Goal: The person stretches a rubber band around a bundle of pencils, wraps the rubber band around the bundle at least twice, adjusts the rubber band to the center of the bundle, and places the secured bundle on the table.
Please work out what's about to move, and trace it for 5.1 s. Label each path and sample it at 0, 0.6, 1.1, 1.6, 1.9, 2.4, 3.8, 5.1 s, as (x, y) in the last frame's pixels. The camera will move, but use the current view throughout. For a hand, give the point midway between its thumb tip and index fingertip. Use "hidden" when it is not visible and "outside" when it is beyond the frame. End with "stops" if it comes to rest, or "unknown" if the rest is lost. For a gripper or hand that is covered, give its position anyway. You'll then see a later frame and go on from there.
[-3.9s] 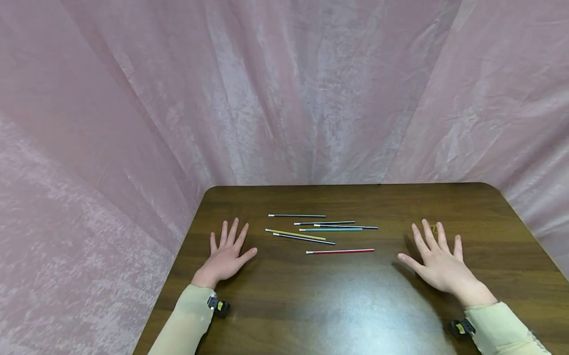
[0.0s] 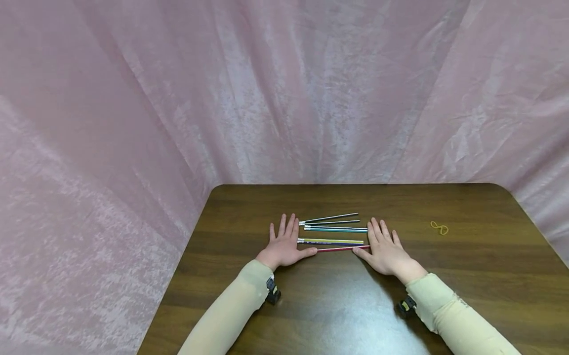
left hand: (304, 233) (299, 229) (302, 225) (306, 224) (308, 224) (307, 223) (304, 231) (325, 236)

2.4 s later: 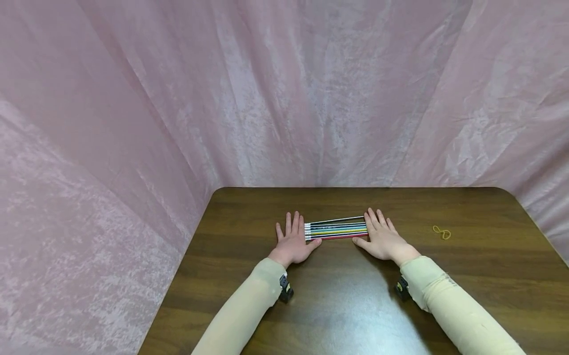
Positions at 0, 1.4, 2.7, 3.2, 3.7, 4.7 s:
bundle of colored pencils: (336, 230) (335, 239) (338, 239) (339, 241) stops
left hand: (308, 226) (305, 234) (326, 239) (327, 243) (327, 247) (326, 249)
right hand: (356, 225) (359, 239) (343, 240) (344, 243) stops

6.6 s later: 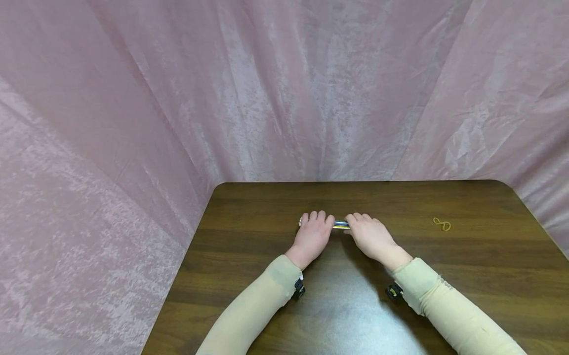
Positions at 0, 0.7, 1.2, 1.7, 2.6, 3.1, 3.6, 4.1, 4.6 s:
right hand: (344, 228) (345, 230) (353, 224) (363, 232) (358, 229) (358, 227) (355, 225) (357, 223) (356, 228)

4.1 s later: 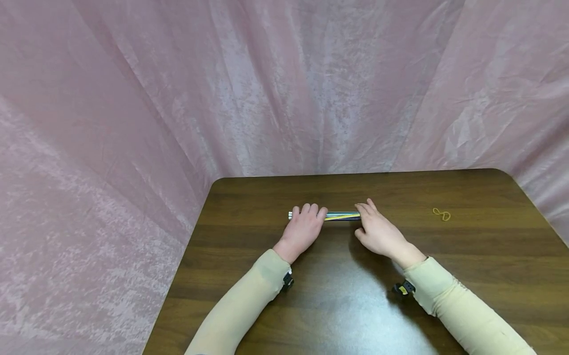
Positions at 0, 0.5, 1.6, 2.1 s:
right hand: (356, 216) (355, 221) (356, 216) (400, 209)

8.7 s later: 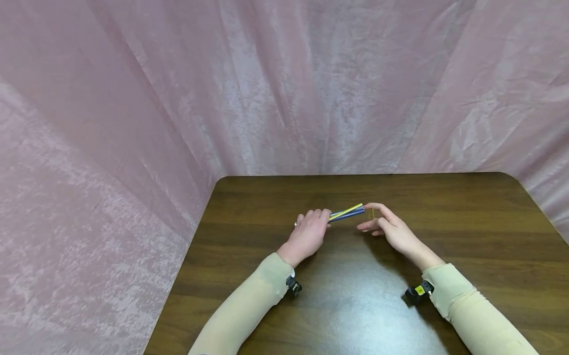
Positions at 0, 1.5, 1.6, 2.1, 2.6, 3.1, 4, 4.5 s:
bundle of colored pencils: (331, 217) (338, 224) (338, 224) (336, 225) (338, 226) (338, 226) (330, 218) (325, 216)
yellow rubber band: (373, 215) (374, 215) (373, 217) (371, 220) (369, 220) (368, 219) (349, 225) (342, 224)
right hand: (366, 213) (366, 212) (365, 213) (363, 219) (361, 219) (360, 220) (343, 241) (333, 236)

